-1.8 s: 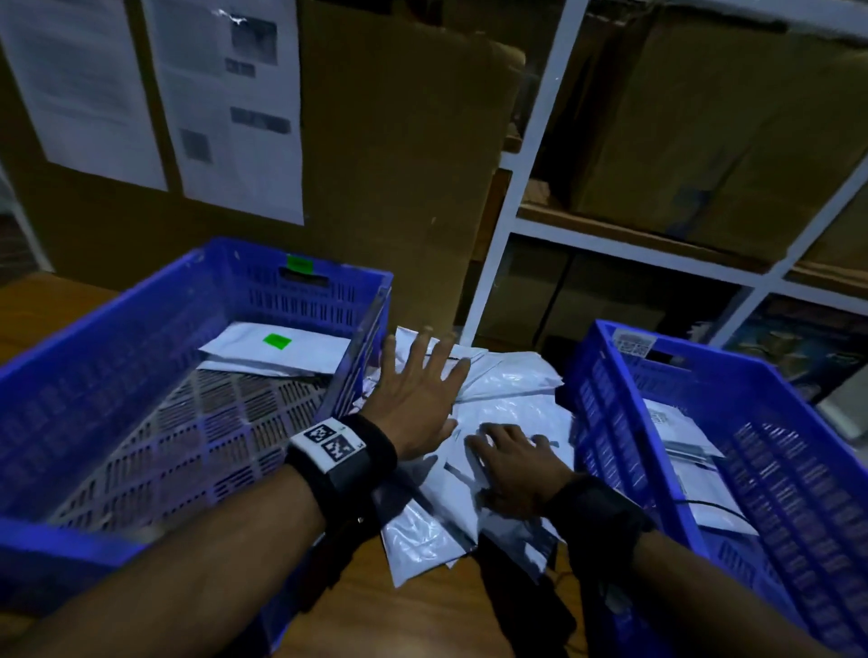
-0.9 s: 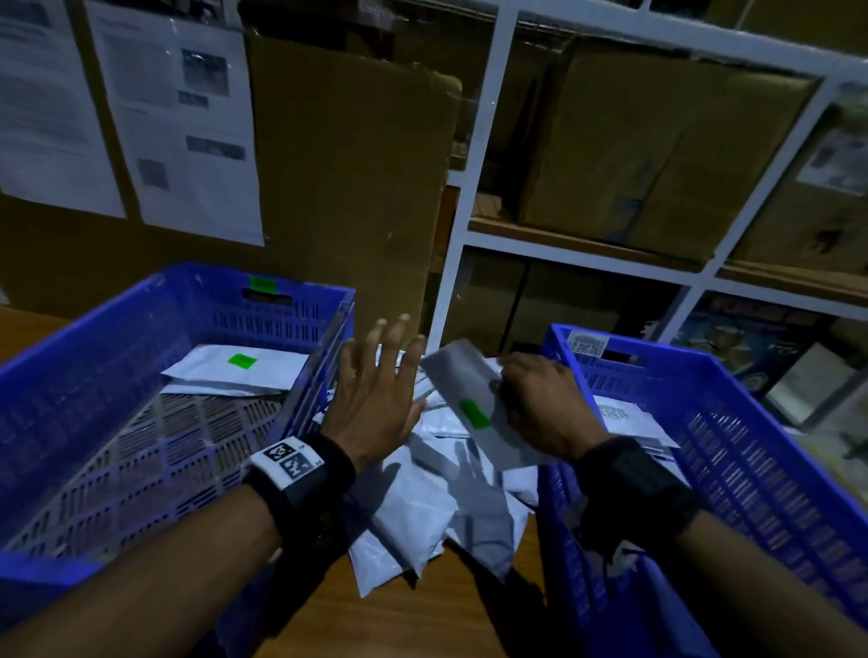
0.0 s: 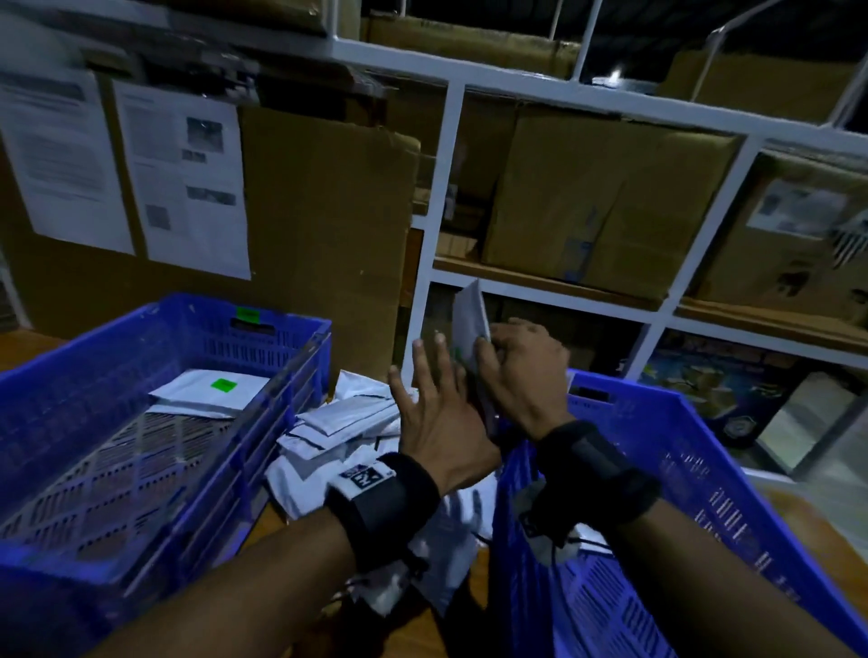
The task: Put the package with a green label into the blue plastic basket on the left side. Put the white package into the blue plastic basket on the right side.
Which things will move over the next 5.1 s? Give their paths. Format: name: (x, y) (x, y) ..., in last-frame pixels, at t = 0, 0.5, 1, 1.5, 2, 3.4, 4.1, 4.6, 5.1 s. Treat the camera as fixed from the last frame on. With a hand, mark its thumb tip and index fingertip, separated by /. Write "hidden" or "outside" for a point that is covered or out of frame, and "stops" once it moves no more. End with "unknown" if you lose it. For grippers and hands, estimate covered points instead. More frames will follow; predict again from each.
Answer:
flat white package with green label: (473, 339) (427, 305) (283, 305) (206, 304) (192, 367) (215, 381) stops
left hand: (516, 421)/(464, 344) (401, 359)/(384, 344) (251, 292)/(264, 275) (180, 307)/(205, 276) (178, 343)/(193, 322) (211, 423)/(216, 369) (210, 409)/(210, 349) (235, 323)/(248, 266) (383, 397)/(390, 349)
right hand: (481, 340)/(482, 359) (423, 360)/(421, 344) (312, 317)/(312, 303) (225, 317)/(221, 287) (203, 343)/(215, 344) (201, 406)/(235, 376) (203, 384)/(233, 357) (241, 294)/(254, 286) (410, 425)/(415, 398)

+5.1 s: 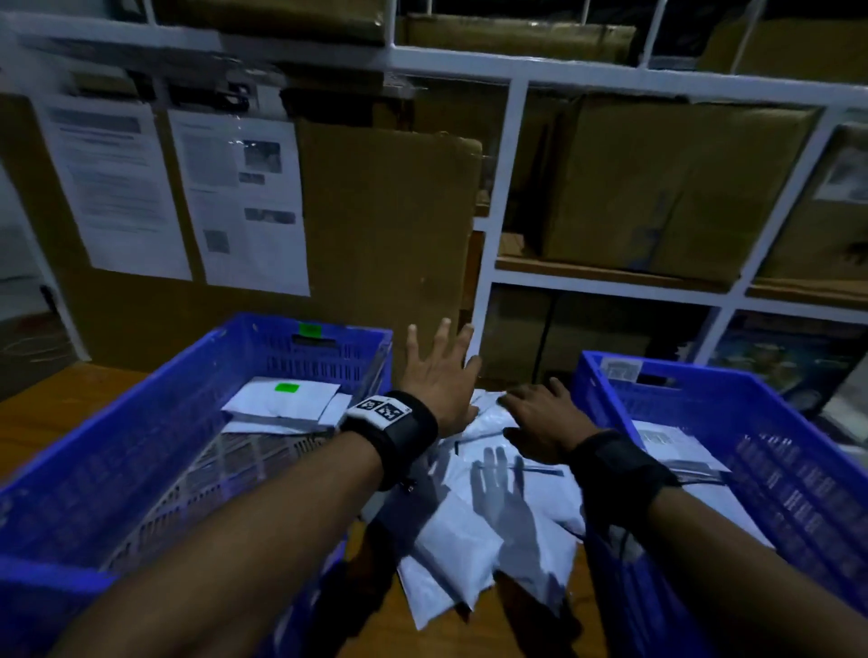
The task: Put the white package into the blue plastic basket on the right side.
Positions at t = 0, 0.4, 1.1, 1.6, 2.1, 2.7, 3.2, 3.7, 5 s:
white package with barcode label: hidden (477, 404) (461, 391) (528, 346) (643, 343) (744, 386) (704, 347) (746, 351) (666, 501)
left hand: (477, 405)/(475, 356) (473, 422)/(454, 390) (448, 410)/(450, 397) (504, 336)/(492, 300) (594, 343)/(602, 328) (738, 386)/(773, 363) (780, 375)/(696, 351) (729, 382)/(717, 369) (665, 530)/(649, 483)
right hand: (504, 430)/(500, 402) (490, 448)/(488, 420) (487, 415)/(480, 402) (556, 338)/(552, 334) (689, 342)/(671, 333) (785, 423)/(761, 388) (751, 398)/(748, 360) (773, 402)/(806, 322) (732, 525)/(723, 494)

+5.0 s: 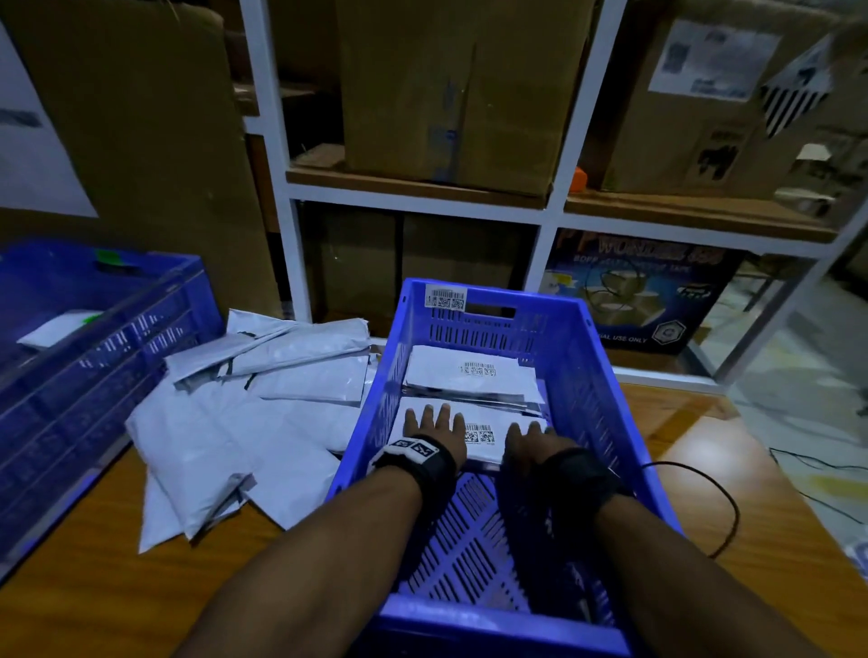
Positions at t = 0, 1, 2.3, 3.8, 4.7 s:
left hand: (450, 458)/(453, 414) (485, 505)/(466, 423) (483, 509)/(466, 422) (494, 346)/(477, 293) (226, 333)/(230, 298)
right hand: (513, 454)/(524, 424) (466, 481)/(479, 424) (461, 477)/(476, 424) (497, 321)/(505, 311) (251, 308)/(266, 305)

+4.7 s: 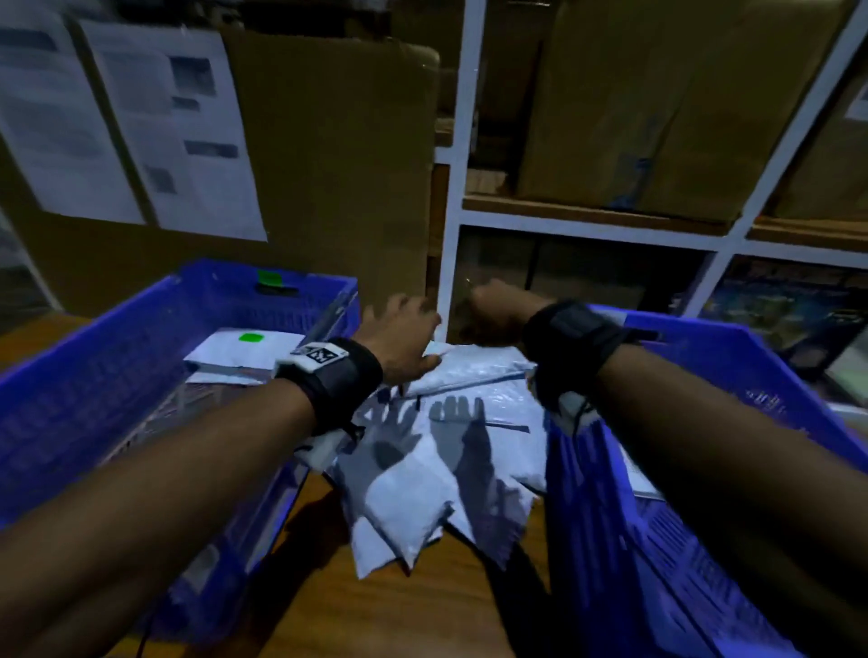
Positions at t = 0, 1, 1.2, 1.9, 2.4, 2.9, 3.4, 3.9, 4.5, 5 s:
white package with barcode label: (468, 368) (459, 313) (478, 286) (665, 307) (776, 368) (751, 375) (683, 439) (658, 449) (656, 457) (656, 457)
left hand: (439, 358)/(432, 323) (419, 360)/(408, 290) (425, 368)/(419, 299) (612, 324)/(636, 229) (718, 341)/(730, 319) (735, 398)/(736, 304) (683, 469)/(659, 396) (637, 489)/(627, 421) (657, 497)/(644, 430) (669, 521)/(644, 439)
right hand: (461, 334)/(465, 330) (463, 308)/(464, 283) (481, 279)/(488, 261) (668, 280)/(669, 274) (795, 386)/(797, 365) (759, 374)/(748, 358) (694, 430)/(685, 414) (672, 470)/(671, 438) (674, 473)/(662, 432) (654, 505)/(658, 439)

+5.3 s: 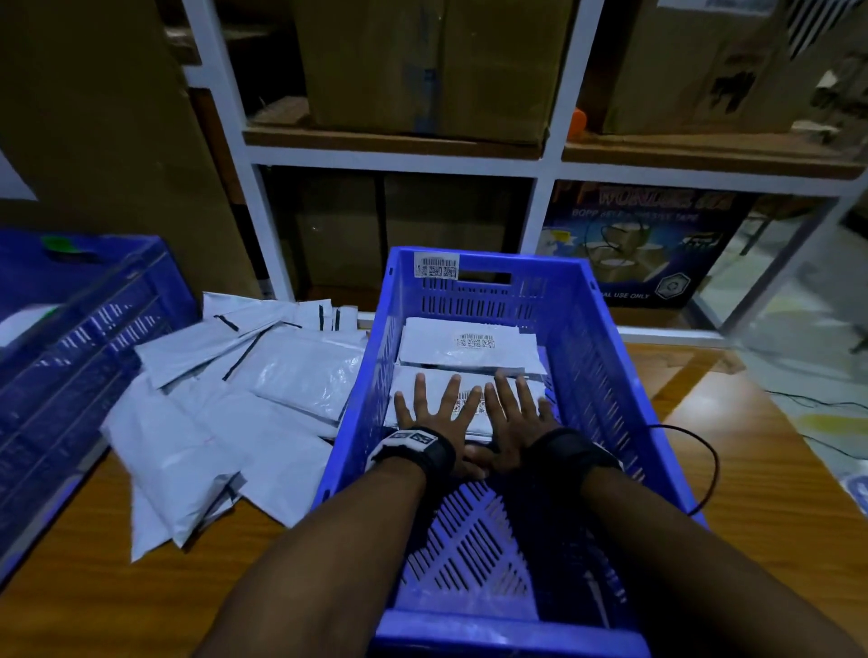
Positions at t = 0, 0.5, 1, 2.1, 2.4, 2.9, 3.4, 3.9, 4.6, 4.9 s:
puffy white package with green label: (168, 457) (168, 457) (168, 457) (168, 457) (168, 457) (168, 457) (168, 457) (137, 480) (165, 366) (147, 327)
left hand: (485, 478)/(472, 390) (486, 481)/(473, 392) (486, 482)/(476, 392) (480, 467)/(467, 377) (491, 373)/(478, 306) (334, 275)/(331, 168) (179, 334)/(173, 249) (172, 366)/(184, 311) (175, 411)/(186, 310) (174, 357)/(170, 292)
right hand: (463, 450)/(488, 387) (464, 454)/(487, 389) (464, 438)/(486, 390) (470, 418)/(492, 381) (513, 334)/(516, 334) (400, 274)/(399, 218) (189, 264)/(177, 204) (109, 463)/(175, 400) (163, 383)/(216, 337) (165, 353)/(193, 284)

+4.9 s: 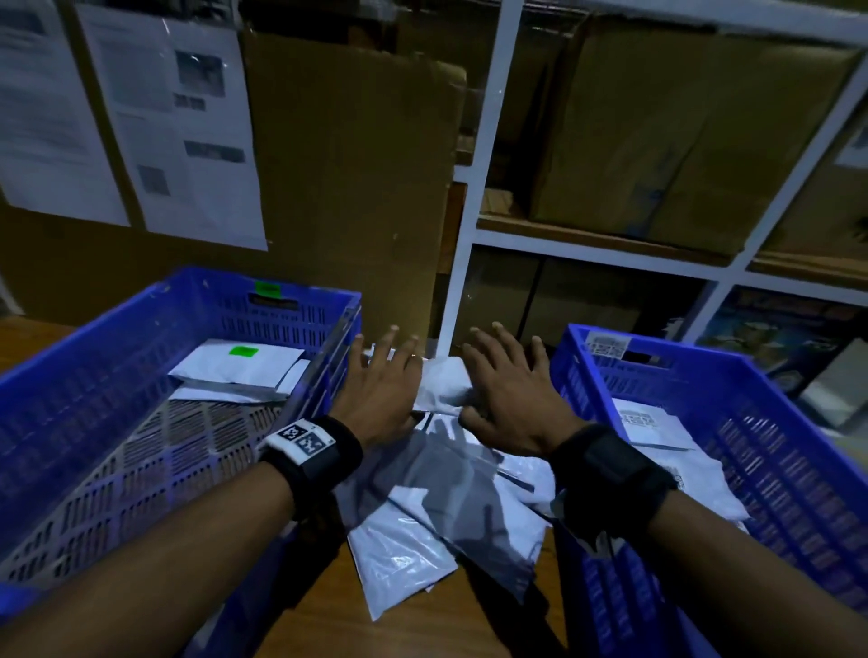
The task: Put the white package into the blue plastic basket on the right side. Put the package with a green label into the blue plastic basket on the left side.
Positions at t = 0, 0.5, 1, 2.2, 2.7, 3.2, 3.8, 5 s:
puffy white package with green label: (441, 384) (444, 371) (508, 352) (384, 294) (242, 285) (238, 317) (244, 353) (250, 361)
left hand: (426, 411)/(422, 350) (414, 387)/(405, 309) (432, 387)/(433, 303) (341, 300)/(340, 218) (206, 306)/(233, 253) (208, 312)/(223, 292) (237, 364)/(239, 327) (238, 404)/(258, 344)
right hand: (457, 410)/(463, 347) (465, 385)/(472, 363) (504, 334)/(510, 351) (419, 340)/(424, 255) (288, 318)/(293, 273) (270, 333)/(283, 304) (260, 364)/(277, 336) (249, 404)/(274, 348)

